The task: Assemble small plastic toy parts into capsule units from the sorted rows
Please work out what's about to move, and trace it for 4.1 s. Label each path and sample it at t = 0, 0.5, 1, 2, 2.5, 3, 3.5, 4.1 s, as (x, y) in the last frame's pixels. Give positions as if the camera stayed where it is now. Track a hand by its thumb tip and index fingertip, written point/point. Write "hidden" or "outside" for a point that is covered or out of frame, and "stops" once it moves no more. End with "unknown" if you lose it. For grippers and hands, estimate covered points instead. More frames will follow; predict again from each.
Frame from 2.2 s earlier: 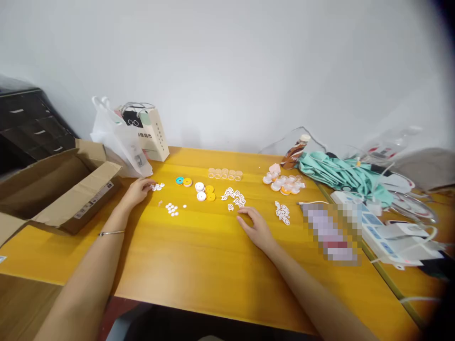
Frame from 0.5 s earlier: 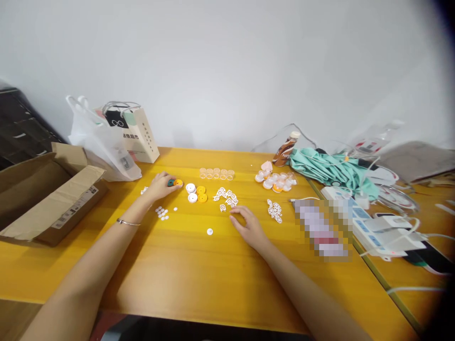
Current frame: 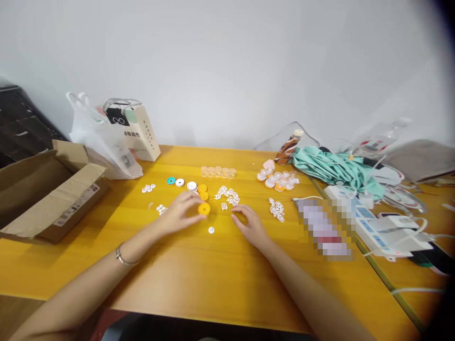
orange round toy base: (204, 208) (212, 229) (211, 229) (213, 226) stops
left hand: (202, 215)/(204, 204) (211, 237)/(213, 225) (208, 238)/(213, 223) (177, 207)/(177, 209) (161, 195)/(164, 198) (151, 204)/(150, 205) (151, 203)/(149, 207) (148, 202)/(146, 205)
right hand: (234, 216)/(232, 213) (234, 216)/(232, 212) (212, 238)/(210, 224) (213, 231)/(211, 223) stops

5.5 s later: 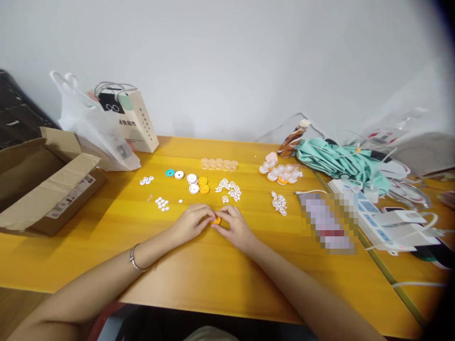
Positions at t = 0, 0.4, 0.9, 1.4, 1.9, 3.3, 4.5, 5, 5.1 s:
left hand: (212, 218)/(215, 219) (214, 220)/(216, 221) (211, 225)/(216, 224) (208, 223)/(216, 220) (209, 224)/(213, 222) (208, 225)/(213, 222) (177, 204)/(180, 206) (212, 221)/(216, 218) (211, 221)/(215, 219)

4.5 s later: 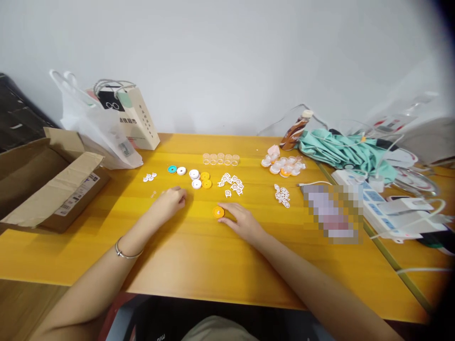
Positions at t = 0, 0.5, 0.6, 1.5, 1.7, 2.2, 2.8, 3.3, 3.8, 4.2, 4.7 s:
left hand: (180, 199)/(183, 202) (215, 214)/(219, 212) (215, 214)/(218, 212) (216, 220)/(222, 217) (195, 202)/(199, 202) (171, 201)/(171, 203) (197, 204)/(201, 202) (219, 221)/(220, 204) (221, 219)/(222, 209) stops
right hand: (221, 219)/(216, 205) (220, 219)/(215, 205) (220, 219)/(216, 205) (221, 217)/(217, 206) (220, 219)/(217, 207) (220, 220)/(217, 208) (226, 215)/(222, 211) (228, 213)/(222, 211) (224, 215)/(221, 216) stops

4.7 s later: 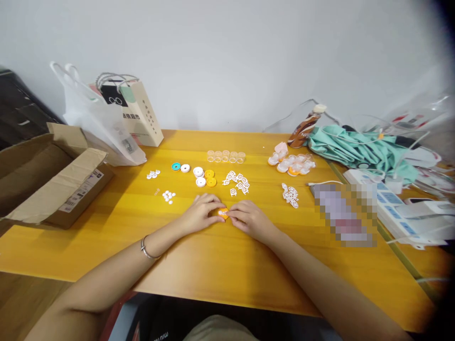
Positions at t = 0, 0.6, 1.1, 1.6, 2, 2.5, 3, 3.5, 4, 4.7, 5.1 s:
orange round toy base: (223, 214) (224, 213) (225, 216) (227, 212) (231, 210) (230, 213) (227, 218) (228, 216) (228, 215) (234, 210) (234, 213)
white round toy cover: (200, 182) (200, 182) (200, 182) (200, 182) (201, 184) (201, 188) (201, 194) (201, 194) (201, 194) (217, 203) (222, 209)
left hand: (225, 219)/(227, 208) (225, 216)/(227, 210) (225, 214)/(227, 213) (219, 207)/(222, 199) (201, 189)/(200, 188) (216, 210)/(219, 207) (221, 219)/(222, 217) (220, 222)/(224, 219) (213, 214)/(220, 207) (213, 206)/(219, 193) (219, 212)/(224, 202)
right hand: (231, 217)/(226, 217) (232, 216)/(225, 216) (223, 224)/(225, 206) (226, 220)/(226, 206) (231, 219)/(231, 202) (230, 223)/(231, 206) (224, 227)/(225, 213) (227, 226)/(228, 210) (227, 224)/(228, 210) (233, 220)/(234, 203) (231, 224)/(234, 208)

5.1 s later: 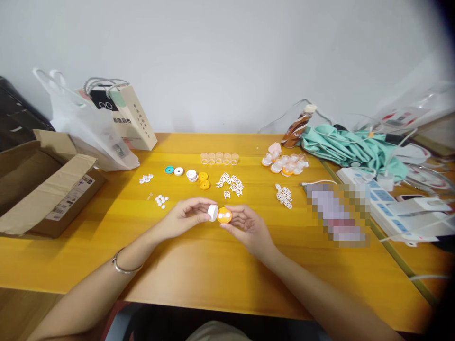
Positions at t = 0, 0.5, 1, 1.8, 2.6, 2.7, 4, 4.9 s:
white round toy cover: (213, 212) (214, 214) (217, 218) (216, 220) (209, 220) (210, 218) (208, 223) (208, 223)
white star-patterned toy piece: hidden hidden hidden hidden hidden hidden (219, 216) (213, 208)
left hand: (209, 216)/(215, 205) (211, 218)/(217, 206) (218, 226)/(220, 211) (218, 229)/(220, 212) (212, 224)/(218, 218) (212, 224)/(218, 217) (217, 225)/(219, 213) (206, 214)/(209, 211)
right hand: (222, 228)/(225, 211) (222, 229)/(225, 214) (219, 229)/(220, 212) (217, 229)/(221, 217) (236, 205)/(238, 204) (262, 187)/(262, 186) (222, 216)/(223, 209) (224, 193)/(222, 189)

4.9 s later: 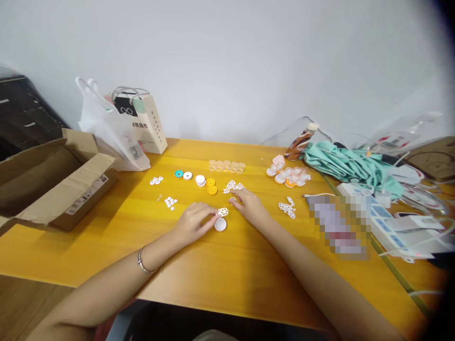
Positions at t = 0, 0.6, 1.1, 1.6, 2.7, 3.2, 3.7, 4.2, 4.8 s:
white star-patterned toy piece: (223, 212) (223, 213) (224, 215) (224, 217) (222, 224) (222, 224) (224, 223) (224, 222) (227, 218)
white printed toy piece: (232, 200) (238, 210) (238, 210) (232, 215) (227, 224) (226, 224) (229, 223) (229, 223) (231, 217)
left hand: (216, 218)/(218, 215) (217, 219)/(219, 216) (217, 219)/(219, 217) (218, 221)/(221, 220) (219, 223)/(219, 226) (224, 230)/(224, 225) (219, 225)/(223, 222) (219, 225)/(224, 221) (217, 223)/(224, 218)
right hand: (231, 199)/(229, 196) (236, 209)/(240, 209) (235, 212)/(236, 209) (231, 219)/(233, 204) (233, 235)/(221, 228) (232, 221)/(226, 224) (226, 227)/(224, 222) (228, 226)/(224, 222) (229, 218)/(229, 212)

